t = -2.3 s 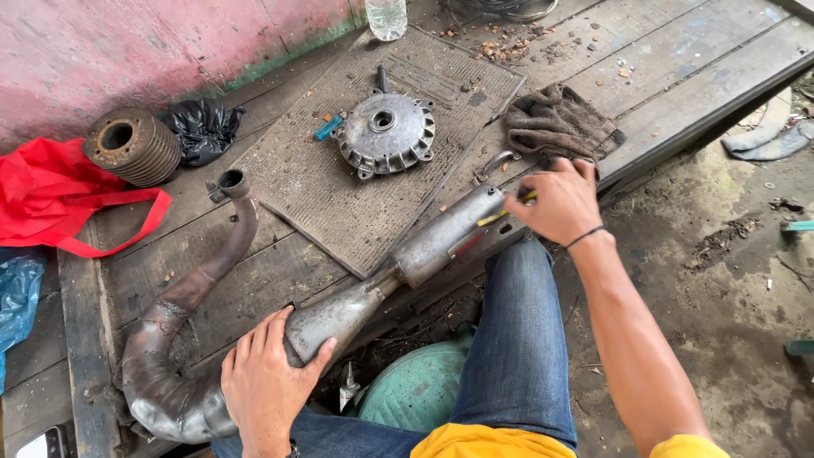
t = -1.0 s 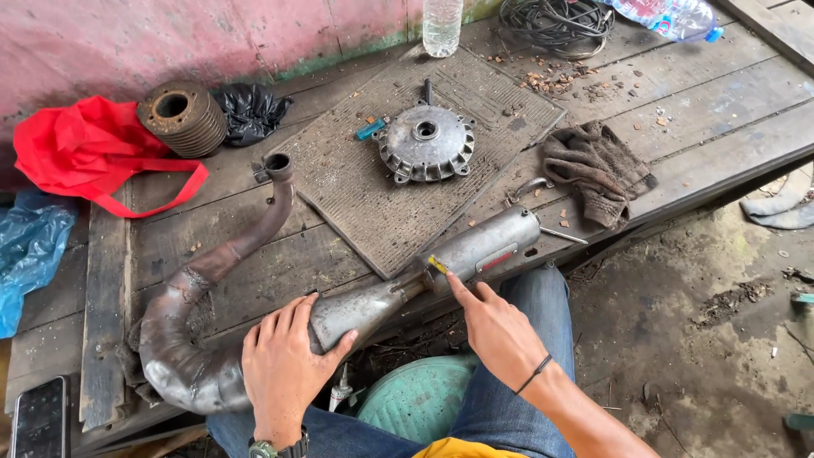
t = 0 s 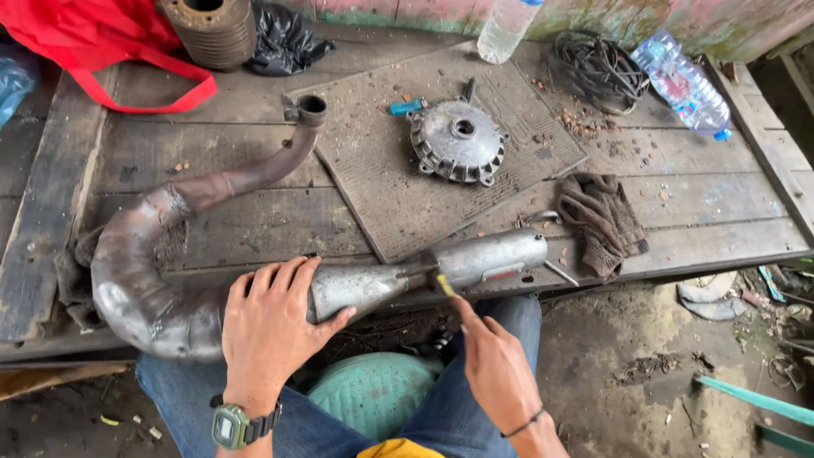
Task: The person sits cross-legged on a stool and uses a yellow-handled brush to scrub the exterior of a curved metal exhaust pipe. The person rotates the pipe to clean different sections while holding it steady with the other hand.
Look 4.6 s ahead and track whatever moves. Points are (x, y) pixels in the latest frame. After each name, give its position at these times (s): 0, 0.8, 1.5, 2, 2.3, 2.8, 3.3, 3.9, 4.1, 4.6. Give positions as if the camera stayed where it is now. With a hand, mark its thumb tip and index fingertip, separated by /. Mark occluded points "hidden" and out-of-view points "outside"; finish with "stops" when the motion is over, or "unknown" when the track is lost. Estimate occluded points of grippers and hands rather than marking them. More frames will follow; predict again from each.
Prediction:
yellow-handled brush: (453, 295) (460, 279) (457, 271) (455, 284) (458, 278) (455, 261) (468, 269) (481, 256) (482, 268) (480, 265)
right hand: (471, 329)/(460, 292) (485, 308)/(466, 274) (481, 310)/(460, 265) (487, 321)/(463, 281) (482, 310)/(466, 274) (477, 295)/(459, 256) (491, 303)/(473, 264) (504, 294)/(486, 254) (508, 305)/(487, 262) (510, 304)/(486, 264)

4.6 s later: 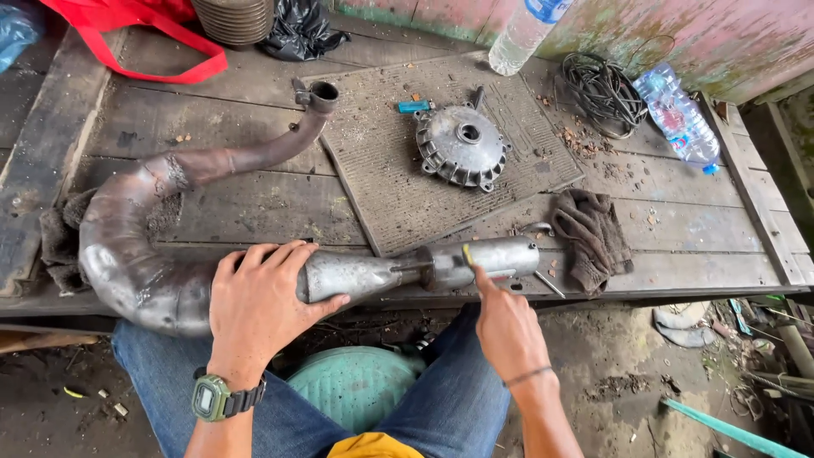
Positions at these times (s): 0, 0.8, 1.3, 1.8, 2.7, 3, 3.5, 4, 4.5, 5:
yellow-handled brush: (474, 267) (459, 274) (452, 286) (451, 277) (445, 301) (438, 306) (446, 291) (454, 280) (451, 279) (457, 273)
left hand: (347, 297)/(309, 246) (348, 298)/(310, 245) (345, 299)/(309, 248) (347, 299)/(310, 245) (346, 302)/(311, 246) (346, 302)/(311, 246) (340, 301)/(313, 248) (361, 301)/(363, 251) (374, 306)/(361, 252) (375, 301)/(362, 248)
right hand: (501, 308)/(480, 267) (483, 320)/(465, 271) (477, 336)/(458, 284) (476, 326)/(455, 273) (443, 335)/(448, 307) (436, 341)/(444, 312) (446, 322)/(446, 297) (450, 314)/(459, 284) (446, 313)/(454, 284) (452, 312)/(459, 279)

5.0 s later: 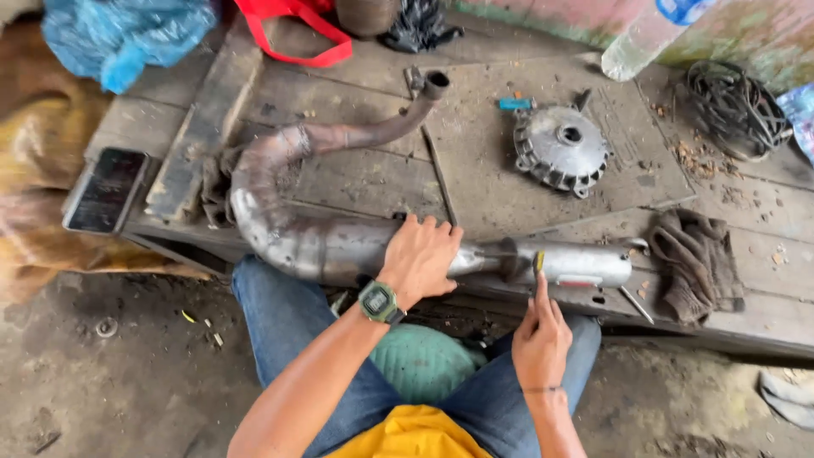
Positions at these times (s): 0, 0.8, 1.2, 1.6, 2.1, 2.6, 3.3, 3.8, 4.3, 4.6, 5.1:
yellow-handled brush: (541, 272) (536, 277) (528, 281) (507, 297) (524, 293) (526, 286) (514, 299) (517, 295) (525, 284) (521, 292) (528, 283)
right hand: (528, 310)/(542, 279) (537, 316)/(539, 277) (516, 316)/(531, 289) (497, 331)/(510, 305) (514, 314)/(526, 287) (513, 312)/(529, 288) (507, 327)/(516, 300) (508, 320)/(522, 293) (511, 310)/(527, 285) (511, 315)/(524, 287) (515, 309)/(529, 283)

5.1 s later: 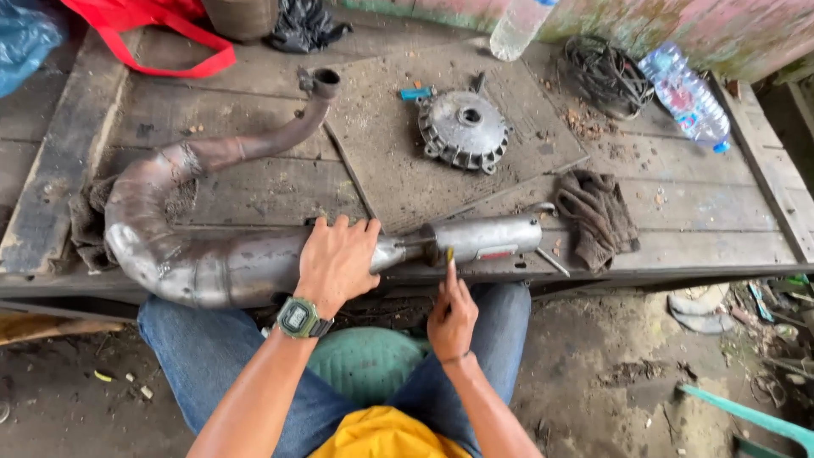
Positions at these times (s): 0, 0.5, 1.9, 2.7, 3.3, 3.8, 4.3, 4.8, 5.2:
yellow-handled brush: (452, 263) (439, 282) (448, 269) (439, 283) (440, 278) (438, 281) (435, 282) (440, 277) (444, 265)
right hand: (446, 291)/(452, 264) (435, 310)/(443, 283) (441, 292)/(451, 263) (436, 307)/(437, 281) (436, 307)/(441, 278) (435, 311)/(441, 281) (434, 312)/(437, 282) (437, 304)/(443, 276) (436, 295)/(449, 265)

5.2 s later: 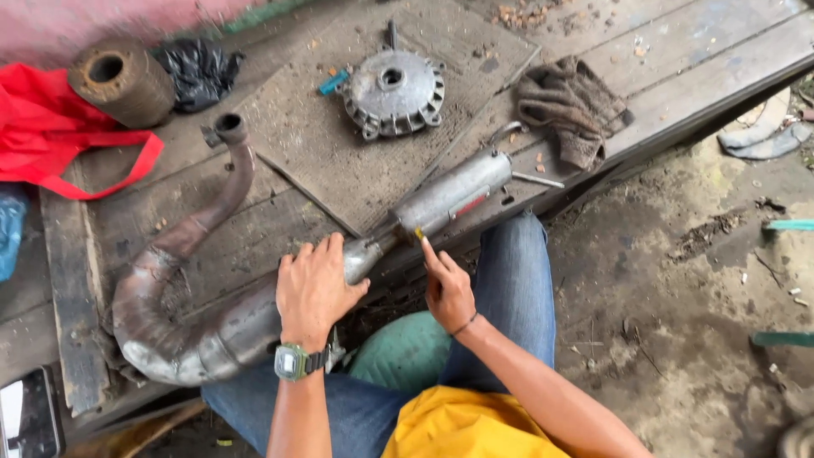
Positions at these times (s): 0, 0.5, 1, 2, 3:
yellow-handled brush: (424, 240) (418, 232) (497, 197) (493, 147) (464, 186)
right hand: (431, 270)/(425, 240) (442, 270)/(418, 234) (503, 206)/(504, 194) (466, 149)/(484, 156) (483, 190)/(463, 188)

